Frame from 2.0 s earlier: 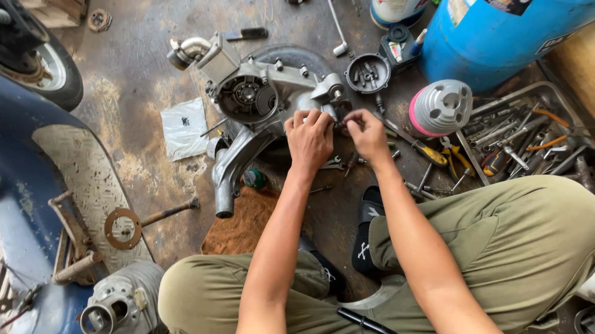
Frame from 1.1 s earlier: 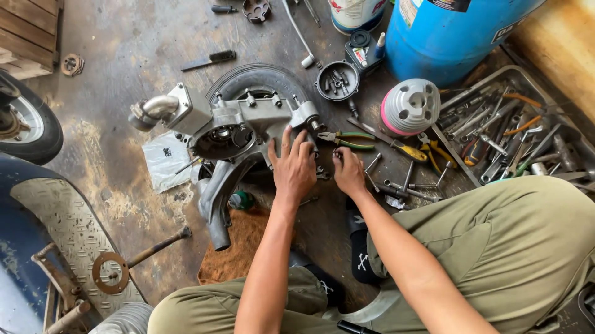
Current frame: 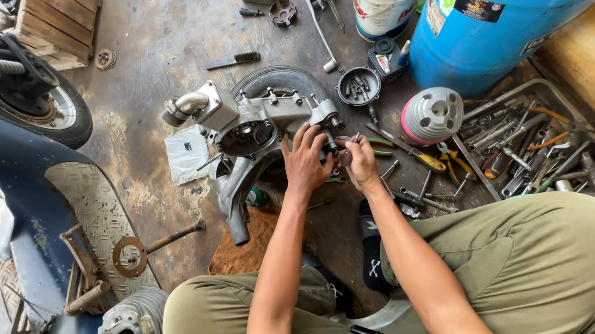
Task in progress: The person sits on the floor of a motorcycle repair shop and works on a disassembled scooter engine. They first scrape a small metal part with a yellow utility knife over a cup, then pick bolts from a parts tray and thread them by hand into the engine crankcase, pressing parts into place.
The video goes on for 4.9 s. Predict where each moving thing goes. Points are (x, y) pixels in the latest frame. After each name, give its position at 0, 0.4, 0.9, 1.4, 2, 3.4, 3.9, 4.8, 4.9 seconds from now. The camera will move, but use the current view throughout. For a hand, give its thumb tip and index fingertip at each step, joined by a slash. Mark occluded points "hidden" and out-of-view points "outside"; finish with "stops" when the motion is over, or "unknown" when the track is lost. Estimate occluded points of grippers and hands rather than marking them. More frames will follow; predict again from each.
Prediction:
small metal tool with red grip: (350, 148) (352, 141) (350, 141) (348, 148) (345, 146) (337, 148) stops
right hand: (348, 140)/(350, 139) (342, 145)/(348, 141) (342, 144)/(347, 140) (343, 155)/(340, 154) (342, 152)/(335, 144) (338, 148)/(334, 143) stops

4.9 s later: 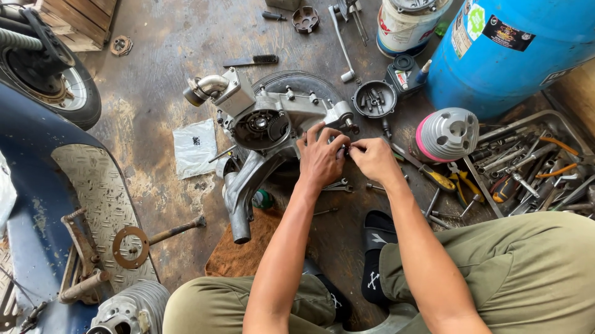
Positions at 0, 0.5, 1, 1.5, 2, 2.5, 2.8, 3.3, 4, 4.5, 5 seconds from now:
left hand: (342, 151)/(345, 146) (341, 149)/(344, 144) (339, 150)/(343, 144) (338, 149)/(342, 143) (336, 147)/(341, 142) (337, 146)/(340, 141) (337, 150)/(339, 143) (336, 150)/(335, 142) (337, 149)/(332, 146) stops
right hand: (353, 150)/(349, 148) (353, 150)/(349, 146) (351, 148)/(348, 145) (353, 147)/(347, 143) (349, 147)/(346, 144) (348, 136)/(346, 145) (345, 142)/(347, 146) (347, 145)/(346, 145) (347, 149)/(348, 147) (346, 145)/(349, 146) (344, 144)/(347, 149)

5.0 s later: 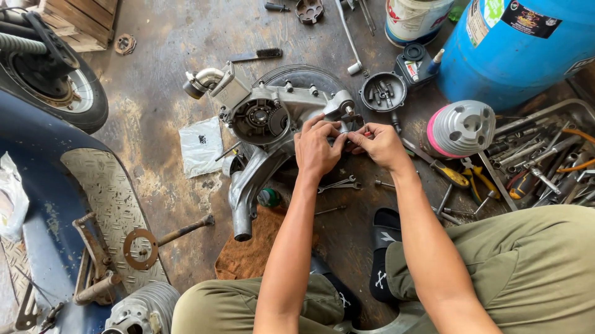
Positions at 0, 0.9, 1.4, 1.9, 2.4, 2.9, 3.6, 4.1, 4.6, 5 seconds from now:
small metal tool with red grip: (365, 135) (366, 139) (367, 140) (362, 140) (364, 136) (363, 135) (362, 136) (363, 143) (363, 150) (362, 149)
left hand: (345, 136)/(339, 138) (343, 142)/(345, 136) (341, 142)/(346, 137) (338, 144)/(341, 139) (338, 143)/(339, 137) (339, 144)/(339, 137) (339, 146)/(337, 136) (340, 148)/(330, 124) (340, 160)/(336, 127) (331, 157)/(338, 127)

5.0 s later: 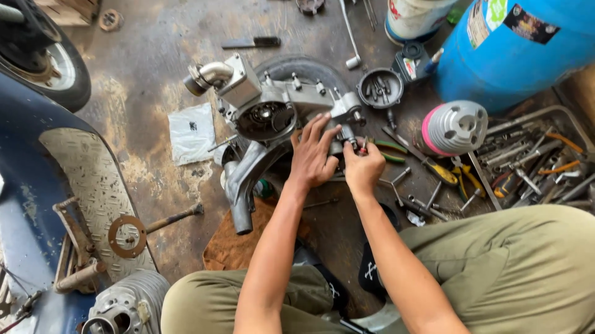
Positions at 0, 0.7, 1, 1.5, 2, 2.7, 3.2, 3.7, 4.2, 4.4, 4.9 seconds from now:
small metal tool with red grip: (362, 150) (363, 150) (359, 153) (363, 157) (362, 156) (356, 161) (364, 164) (360, 164) (362, 152) stops
left hand: (332, 158)/(340, 127) (331, 160)/(343, 132) (328, 159)/(342, 132) (327, 160)/(344, 135) (329, 161)/(344, 136) (295, 149)/(299, 154) (310, 146)/(309, 162) (303, 157)/(304, 167) (318, 149)/(305, 156) (318, 149)/(305, 157) (322, 146)/(307, 156)
right hand: (348, 144)/(358, 141) (352, 144)/(360, 141) (364, 147)/(364, 143) (351, 148)/(360, 145) (352, 149)/(360, 146) (361, 143)/(360, 150) (358, 143)/(361, 151) (358, 142)/(361, 148) (346, 150)/(356, 147) stops

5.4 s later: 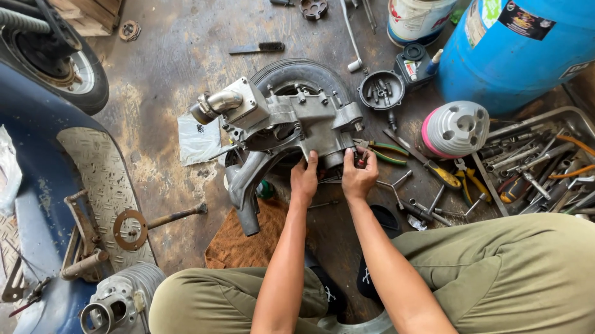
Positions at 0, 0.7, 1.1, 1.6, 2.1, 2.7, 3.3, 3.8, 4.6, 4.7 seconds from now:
small metal tool with red grip: (361, 161) (361, 161) (357, 158) (385, 189) hidden hidden hidden hidden hidden hidden
left hand: (314, 147)/(308, 157) (316, 152)/(308, 158) (313, 153)/(304, 160) (305, 161)/(301, 164) (312, 157)/(306, 161) (299, 167)/(305, 166) (309, 163)/(307, 163) (310, 158)/(301, 157) (315, 159)/(302, 157) (316, 159)/(303, 158)
right hand: (348, 151)/(356, 149) (350, 155)/(358, 153) (346, 152)/(354, 150) (386, 173)/(391, 162) (372, 178)/(373, 172) (372, 149)/(370, 142) (348, 153)/(355, 144) (348, 153)/(356, 147) (350, 151)/(362, 128) (348, 149)/(360, 127)

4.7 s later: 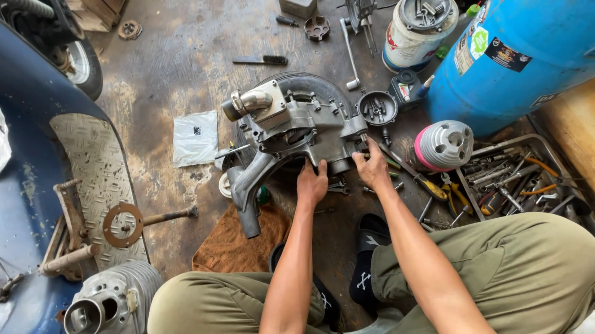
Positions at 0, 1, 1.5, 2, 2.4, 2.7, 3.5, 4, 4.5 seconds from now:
right hand: (352, 153)/(363, 135) (367, 143)/(368, 131) (368, 153)/(363, 144) (370, 153)/(365, 137) (362, 147)/(367, 136) (369, 144)/(368, 135) (361, 144)/(362, 146) (357, 145)/(357, 144) (382, 122)/(380, 99)

